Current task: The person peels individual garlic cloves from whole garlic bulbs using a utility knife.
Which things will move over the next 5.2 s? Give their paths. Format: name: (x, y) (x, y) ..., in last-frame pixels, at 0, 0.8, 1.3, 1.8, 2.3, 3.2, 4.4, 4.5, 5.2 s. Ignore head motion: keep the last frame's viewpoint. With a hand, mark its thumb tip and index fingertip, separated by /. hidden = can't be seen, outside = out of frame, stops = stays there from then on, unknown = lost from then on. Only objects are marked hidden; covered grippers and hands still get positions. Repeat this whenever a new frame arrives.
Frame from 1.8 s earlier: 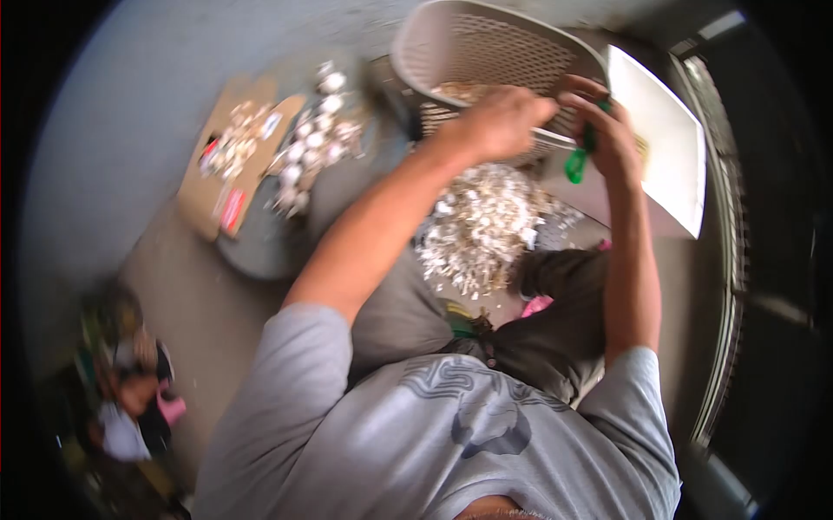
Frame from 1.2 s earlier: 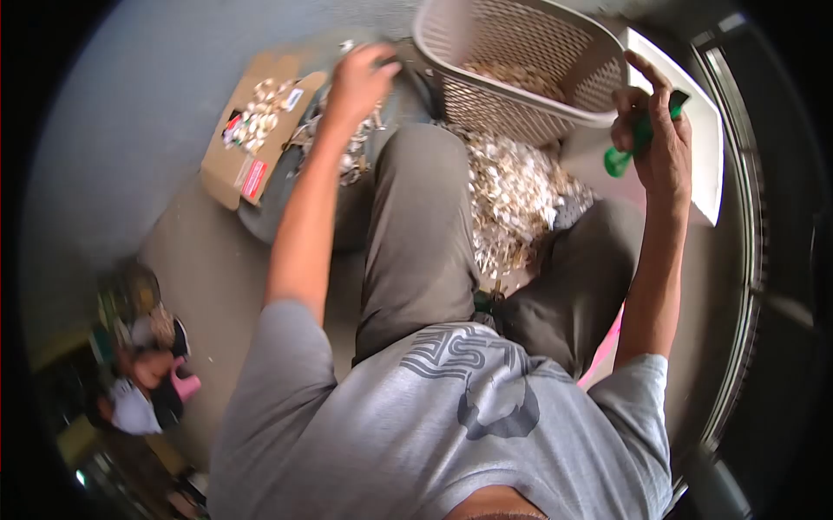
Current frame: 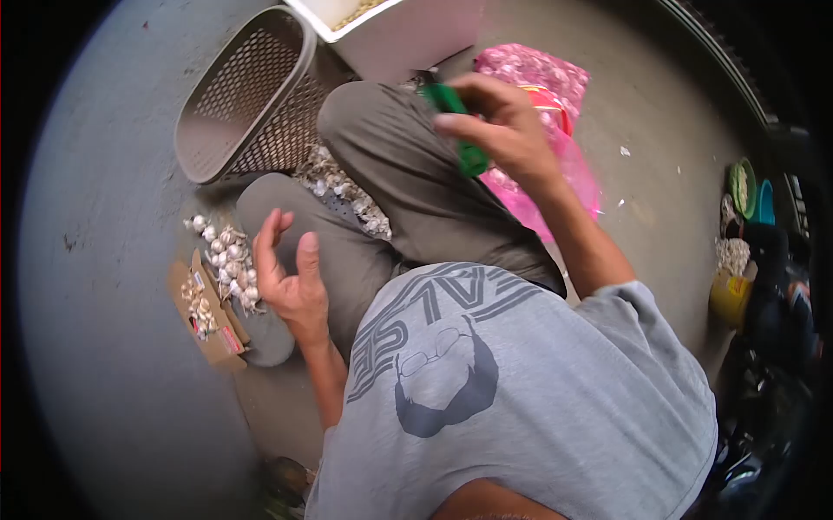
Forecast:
green utility knife: (452, 121) (282, 191) (299, 180) (304, 174) (303, 173) (311, 167) stops
pink mesh bag of garlic: (544, 123) (524, 138) (525, 131) (528, 135) (528, 135) (524, 124) (523, 143) (518, 143) (525, 120)
left hand: (311, 232)/(275, 209) (319, 179)/(325, 173) (339, 173)/(341, 172) (342, 175)/(343, 176) (341, 173)/(343, 173) (342, 172)/(348, 177) (337, 174)/(341, 179) stops
right hand: (437, 121)/(437, 105) (542, 209)/(537, 208) (513, 152)/(515, 148) (532, 154)/(530, 154) (540, 194)/(537, 196) (511, 156)/(510, 162) (539, 151)/(536, 150) stops

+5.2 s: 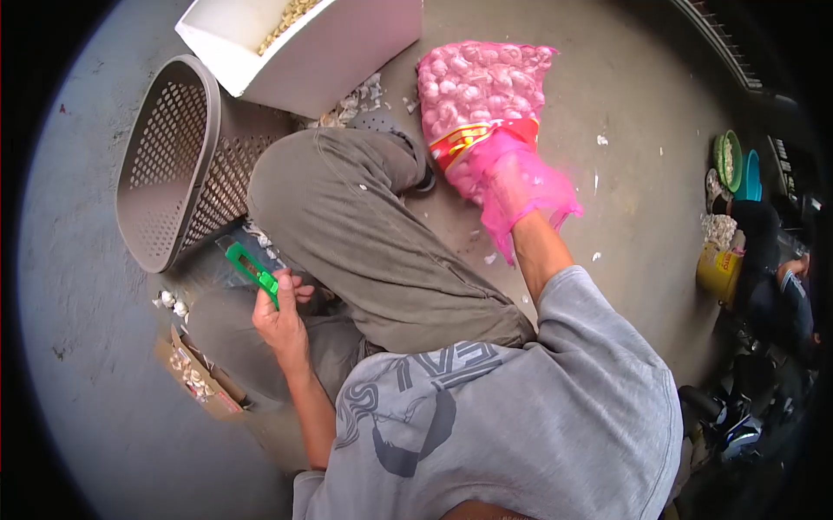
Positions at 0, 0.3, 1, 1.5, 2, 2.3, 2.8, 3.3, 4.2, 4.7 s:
green utility knife: (255, 272) (254, 275) (258, 271) (235, 285) (225, 311) (210, 333) (128, 308) (111, 267) (130, 265) (131, 269)
pink mesh bag of garlic: (489, 133) (483, 131) (480, 126) (462, 139) (509, 229) stops
white garlic bulb with stem: hidden hidden hidden hidden hidden (551, 248) (171, 272) (142, 251) (151, 258) (156, 264)
left hand: (283, 275)/(287, 270) (282, 278)/(286, 274) (284, 276)/(289, 271) (258, 297)/(269, 284) (247, 331)/(268, 316) (231, 351)/(253, 332) (140, 327)/(153, 277) (117, 272)/(126, 238) (121, 267)/(132, 238) (123, 263)/(136, 249)
right hand: (503, 155)/(501, 153) (517, 130)/(515, 128) (531, 110)/(530, 109) (516, 139)/(517, 138) (521, 177)/(521, 174) (553, 243)/(543, 233) (167, 277)/(159, 251) (142, 248)/(147, 233) (141, 250)/(139, 248) (155, 258)/(148, 244)

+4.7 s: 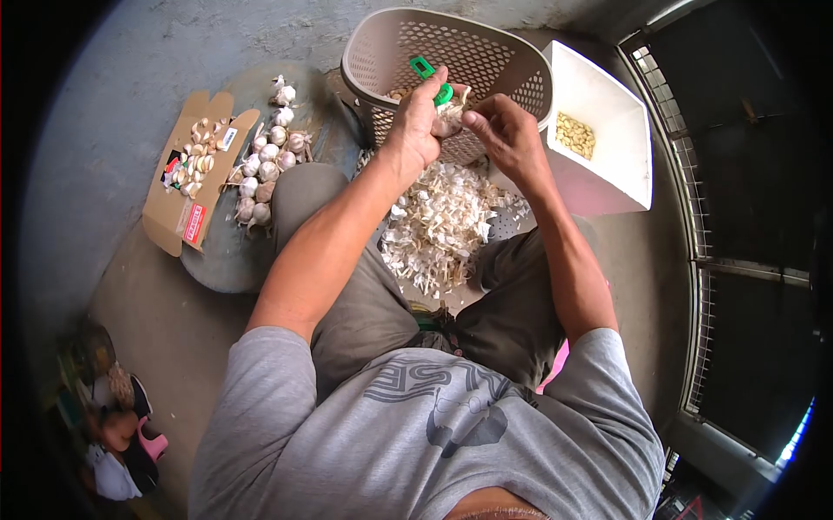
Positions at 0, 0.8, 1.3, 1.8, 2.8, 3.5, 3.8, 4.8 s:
green utility knife: (429, 77) (434, 82) (426, 75) (431, 76) (428, 68) (440, 76) (444, 77) (412, 69)
left hand: (442, 68)/(459, 88) (447, 74)/(464, 98) (445, 69)/(456, 91) (450, 70)/(469, 96) (449, 64)/(470, 89) (464, 80)/(470, 98) (472, 88)/(471, 105) (435, 66)/(444, 88)
right hand: (468, 121)/(472, 107) (478, 105)/(477, 122) (474, 129)/(474, 110) (475, 106)/(477, 111) (492, 115)/(492, 127) (470, 140)/(475, 136) (458, 143)/(469, 143) (446, 164)/(448, 139)

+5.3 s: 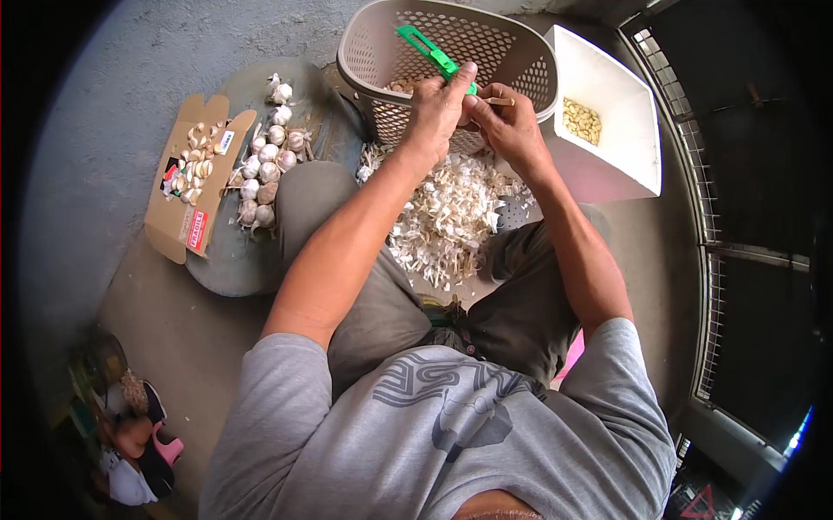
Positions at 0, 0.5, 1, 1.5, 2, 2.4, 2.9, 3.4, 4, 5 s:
green utility knife: (435, 56) (454, 62) (402, 60) (437, 67) (454, 57) (450, 56) (414, 50) (423, 55) (407, 46) (393, 53)
white garlic bulb with stem: (463, 112) (466, 122) (438, 99) (472, 114) (466, 113) (469, 116) (457, 99) (473, 100) (448, 100) (445, 96)
left hand: (472, 67)/(475, 91) (488, 77)/(484, 99) (435, 50)/(443, 67) (474, 69)/(479, 88) (486, 65)/(482, 94) (483, 73)/(480, 93) (460, 54)/(465, 74) (471, 56)/(474, 69) (449, 43)/(450, 63) (429, 34)/(440, 53)
right hand: (464, 97)/(470, 104) (474, 113)/(481, 117) (480, 164)/(468, 143) (484, 97)/(489, 99) (531, 83)/(530, 98) (483, 123)/(487, 108) (469, 104)/(472, 96) (481, 92)/(487, 95) (452, 125)/(455, 132) (460, 110)/(458, 135)

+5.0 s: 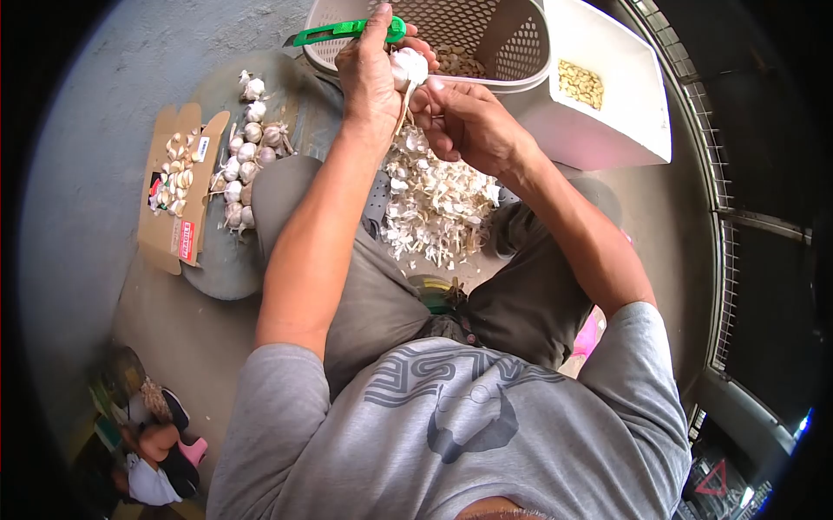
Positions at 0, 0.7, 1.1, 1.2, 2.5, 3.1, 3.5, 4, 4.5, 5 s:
green utility knife: (344, 31) (387, 37) (385, 16) (382, 15) (371, 16) (370, 12) (344, 13) (294, 21) (393, 12) (428, 25)
white garlic bulb with stem: (409, 69) (429, 75) (426, 70) (425, 70) (420, 67) (424, 64) (407, 55) (358, 43) (439, 65) (449, 88)
left hand: (382, 4)/(399, 22) (421, 22)/(432, 41) (433, 18)/(437, 37) (433, 17)/(436, 36) (425, 16)/(428, 34) (427, 8)/(430, 29) (399, 3)/(407, 19) (340, 0)/(352, 11) (448, 22)/(447, 40) (468, 36)/(473, 52)
right hand: (427, 83)/(428, 112) (433, 109)/(446, 103) (433, 117)/(450, 127) (434, 114)/(452, 128) (425, 109)/(445, 114) (435, 86)/(443, 106) (433, 90)/(448, 99) (422, 211)/(413, 205) (438, 74)/(446, 98) (481, 41)/(477, 28)

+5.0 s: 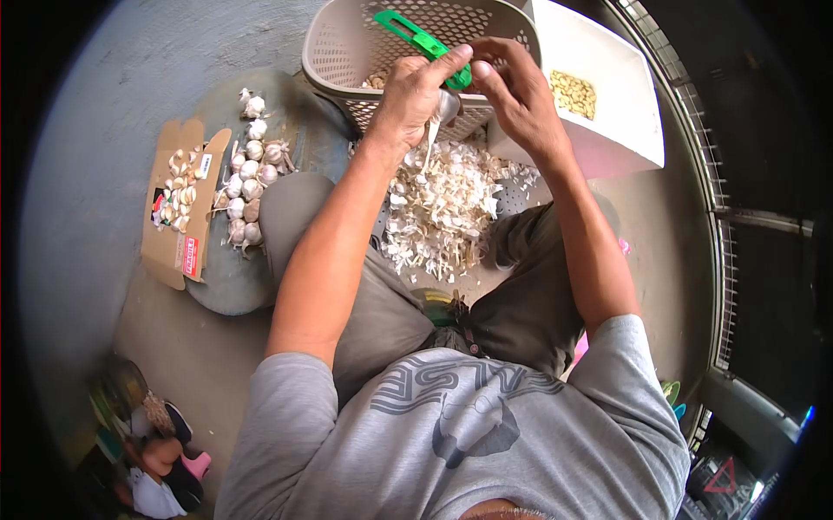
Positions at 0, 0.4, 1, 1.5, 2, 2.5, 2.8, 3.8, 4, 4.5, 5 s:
green utility knife: (423, 45) (527, 61) (481, 81) (471, 110) (479, 114) (480, 121) (485, 131) (500, 112) (497, 114) (506, 118) (511, 129)
white garlic bulb with stem: (445, 107) (458, 118) (439, 69) (431, 65) (438, 67) (433, 69) (441, 75) (456, 72) (463, 76) (466, 71) (431, 51)
left hand: (462, 56)/(467, 70) (481, 79)/(486, 95) (416, 49)/(446, 61) (417, 34)/(436, 60) (425, 39)/(442, 61) (417, 39)/(431, 70) (429, 43)/(441, 74) (438, 37)/(463, 63) (458, 50)/(463, 69) (471, 62)/(476, 67) (412, 34)/(432, 30)
right hand: (474, 61)/(470, 47) (519, 46)/(504, 49) (460, 70)/(461, 73) (458, 95)/(458, 82) (466, 99)/(468, 82) (468, 115)/(471, 103) (473, 124)/(471, 107) (462, 91)/(463, 98) (462, 91)/(464, 101) (487, 82)/(488, 91) (480, 120)/(476, 122)

